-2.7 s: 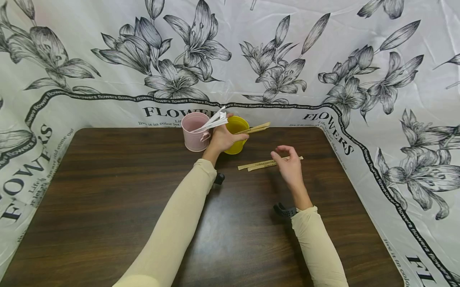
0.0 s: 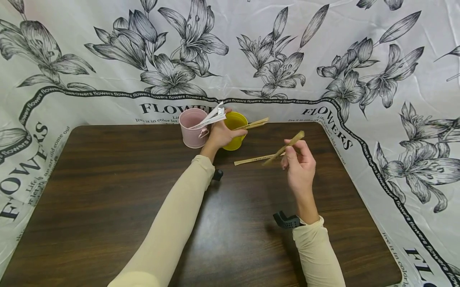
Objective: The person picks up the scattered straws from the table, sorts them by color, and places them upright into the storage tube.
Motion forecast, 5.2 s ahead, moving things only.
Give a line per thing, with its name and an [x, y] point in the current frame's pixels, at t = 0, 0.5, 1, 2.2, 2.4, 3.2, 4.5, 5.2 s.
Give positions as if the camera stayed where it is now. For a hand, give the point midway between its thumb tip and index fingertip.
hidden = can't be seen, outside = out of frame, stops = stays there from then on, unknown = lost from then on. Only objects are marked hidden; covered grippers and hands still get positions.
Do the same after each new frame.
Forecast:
brown paper-wrapped straw: [284, 148] [278, 112] [261, 113] hidden hidden hidden hidden hidden
brown paper-wrapped straw: [262, 158] [262, 158] [262, 158] [262, 158] [263, 158] [265, 166] [262, 158] [274, 107]
right hand: [281, 144] [287, 111] [267, 108] [252, 156] [247, 160] [249, 172] [266, 148] [280, 100]

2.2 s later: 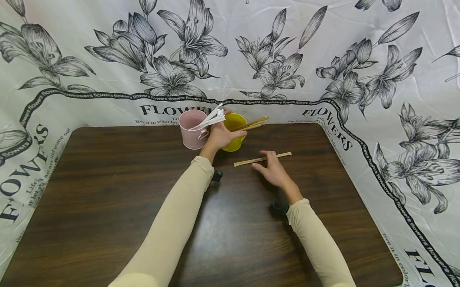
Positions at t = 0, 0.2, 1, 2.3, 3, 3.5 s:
brown paper-wrapped straw: [262, 159] [263, 159] [264, 167] [261, 159] [272, 107] [259, 109]
right hand: [252, 157] [247, 161] [249, 173] [265, 149] [279, 101] [264, 101]

